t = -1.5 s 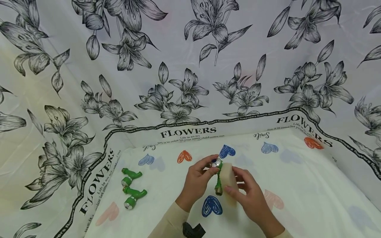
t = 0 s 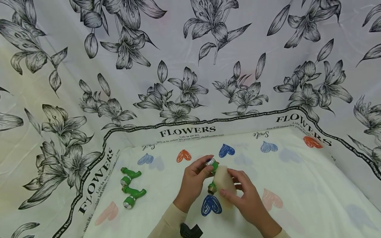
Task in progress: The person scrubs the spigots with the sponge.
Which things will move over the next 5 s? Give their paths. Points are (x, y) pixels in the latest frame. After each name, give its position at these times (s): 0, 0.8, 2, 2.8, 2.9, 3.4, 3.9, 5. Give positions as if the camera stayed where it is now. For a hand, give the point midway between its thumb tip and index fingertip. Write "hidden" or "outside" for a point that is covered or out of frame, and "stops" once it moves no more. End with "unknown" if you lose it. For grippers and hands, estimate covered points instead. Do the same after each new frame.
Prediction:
beige sponge: (224, 184) (222, 185) (223, 184) (223, 184) (218, 192) (229, 181) (226, 182) (230, 178)
left hand: (210, 162) (208, 162) (208, 162) (209, 162) (208, 161) (201, 160) (206, 165) (207, 168)
right hand: (220, 179) (216, 181) (217, 180) (217, 182) (213, 186) (224, 178) (221, 179) (226, 176)

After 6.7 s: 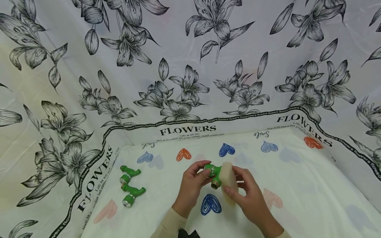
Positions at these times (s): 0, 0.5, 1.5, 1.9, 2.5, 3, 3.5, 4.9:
beige sponge: (228, 180) (223, 186) (228, 180) (226, 183) (225, 180) (236, 174) (227, 178) (231, 177)
green spigot: (215, 172) (213, 169) (215, 172) (215, 171) (212, 181) (222, 176) (216, 179) (219, 177)
left hand: (207, 167) (205, 166) (207, 167) (208, 170) (216, 178) (220, 180) stops
right hand: (223, 177) (218, 182) (223, 178) (222, 178) (221, 176) (231, 169) (223, 174) (226, 173)

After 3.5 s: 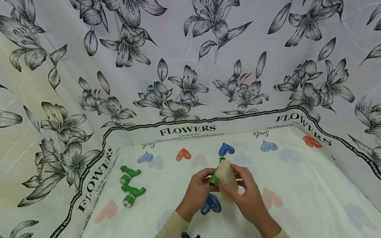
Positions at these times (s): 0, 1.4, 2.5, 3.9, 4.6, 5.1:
beige sponge: (226, 178) (230, 176) (233, 174) (226, 181) (227, 183) (222, 187)
green spigot: (215, 178) (218, 177) (220, 176) (215, 165) (216, 166) (213, 163)
left hand: (216, 177) (218, 179) (218, 178) (213, 172) (215, 172) (211, 170)
right hand: (222, 174) (225, 172) (229, 169) (221, 177) (223, 175) (217, 179)

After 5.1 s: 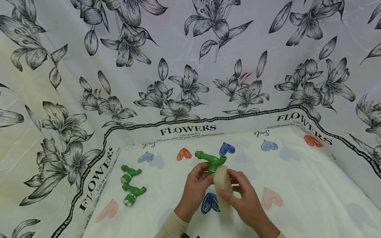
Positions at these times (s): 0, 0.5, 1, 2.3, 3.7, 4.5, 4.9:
beige sponge: (223, 186) (230, 180) (225, 183) (225, 187) (223, 182) (224, 180) (225, 179)
right hand: (218, 179) (225, 173) (221, 177) (220, 180) (219, 178) (220, 175) (222, 175)

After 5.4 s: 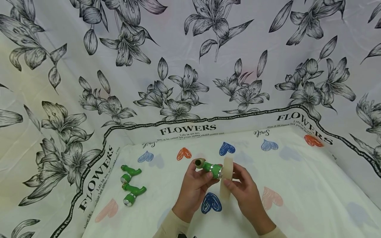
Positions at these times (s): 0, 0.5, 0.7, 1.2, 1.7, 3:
beige sponge: (227, 177) (220, 181) (223, 179) (222, 181) (225, 182) (228, 182)
green spigot: (210, 168) (206, 166) (207, 167) (206, 167) (177, 159) (158, 171)
left hand: (206, 167) (204, 167) (204, 168) (203, 166) (174, 157) (153, 165)
right hand: (223, 172) (216, 178) (219, 174) (219, 175) (221, 179) (223, 179)

